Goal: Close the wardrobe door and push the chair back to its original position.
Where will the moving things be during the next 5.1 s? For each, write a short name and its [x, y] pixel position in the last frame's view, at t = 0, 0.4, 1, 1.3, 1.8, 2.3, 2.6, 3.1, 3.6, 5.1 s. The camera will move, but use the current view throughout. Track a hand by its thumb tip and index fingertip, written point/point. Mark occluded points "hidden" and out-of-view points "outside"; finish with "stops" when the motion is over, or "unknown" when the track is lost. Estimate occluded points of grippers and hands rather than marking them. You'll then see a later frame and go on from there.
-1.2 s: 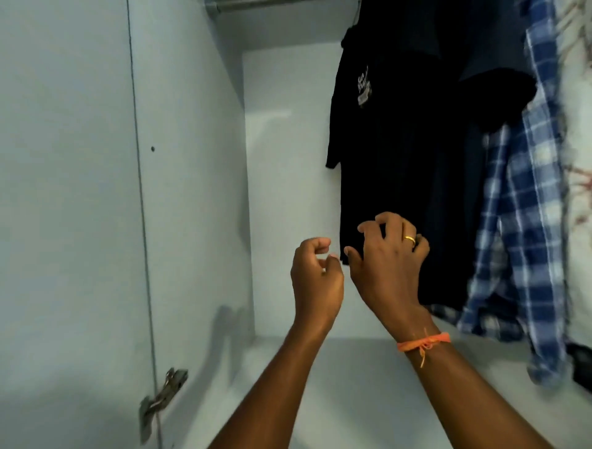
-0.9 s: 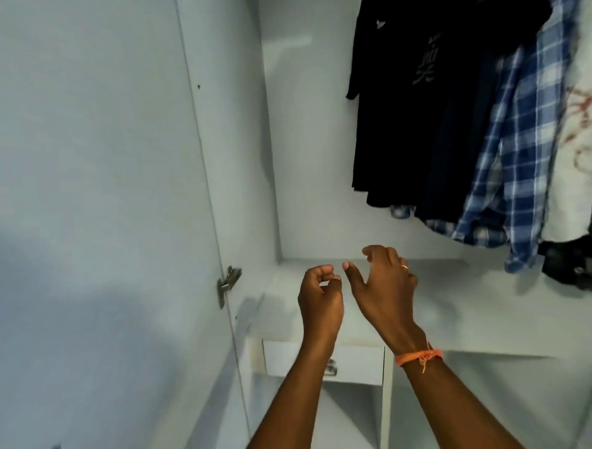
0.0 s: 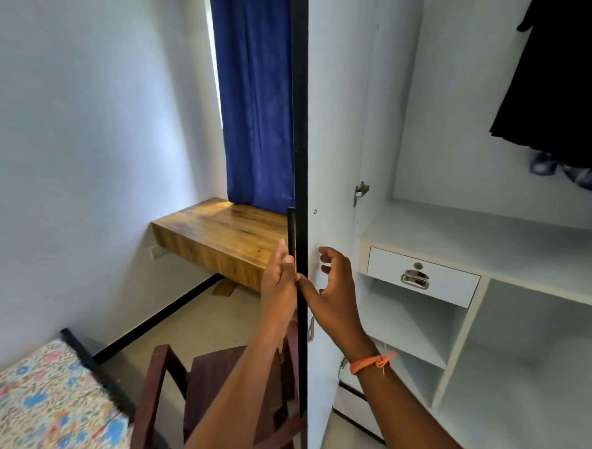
wardrobe door with paper sheet: [331, 204] [342, 202] [431, 187] [465, 190] [483, 180] [463, 203] [463, 203] [463, 203] [463, 203] [444, 201]
left hand: [291, 257]/[284, 239] [321, 261]/[325, 250] [481, 258]/[479, 259] [508, 245]/[505, 244] [516, 230]/[512, 230] [514, 298]/[519, 290] outside outside outside [501, 232]/[510, 228]
right hand: [298, 274]/[318, 248] [331, 277]/[343, 254] [494, 261]/[496, 248] [509, 245]/[506, 234] [510, 230]/[508, 220] [532, 298]/[532, 285] outside outside outside [547, 244]/[538, 255]

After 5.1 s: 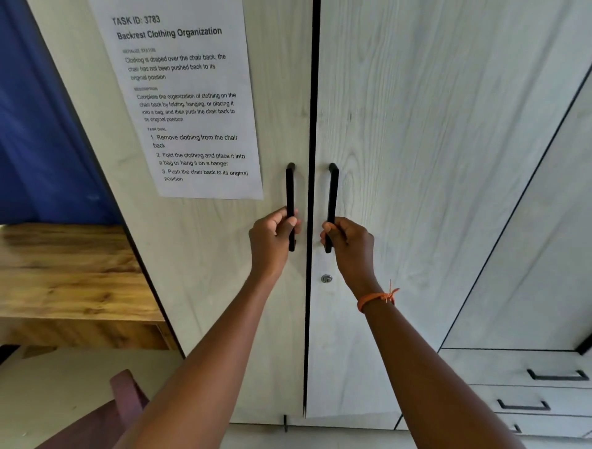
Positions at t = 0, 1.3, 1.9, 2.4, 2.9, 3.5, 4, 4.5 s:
wardrobe door with paper sheet: [213, 199] [217, 332] stops
wardrobe door with keyhole lock: [416, 194] [343, 380] stops
maroon plastic chair: [97, 426] [97, 426] [97, 426] outside outside outside [12, 447] outside
left hand: [290, 219]/[298, 213] [220, 318]/[217, 310] outside outside outside outside outside outside
right hand: [330, 223]/[325, 237] [267, 316]/[283, 295] outside outside outside outside outside outside

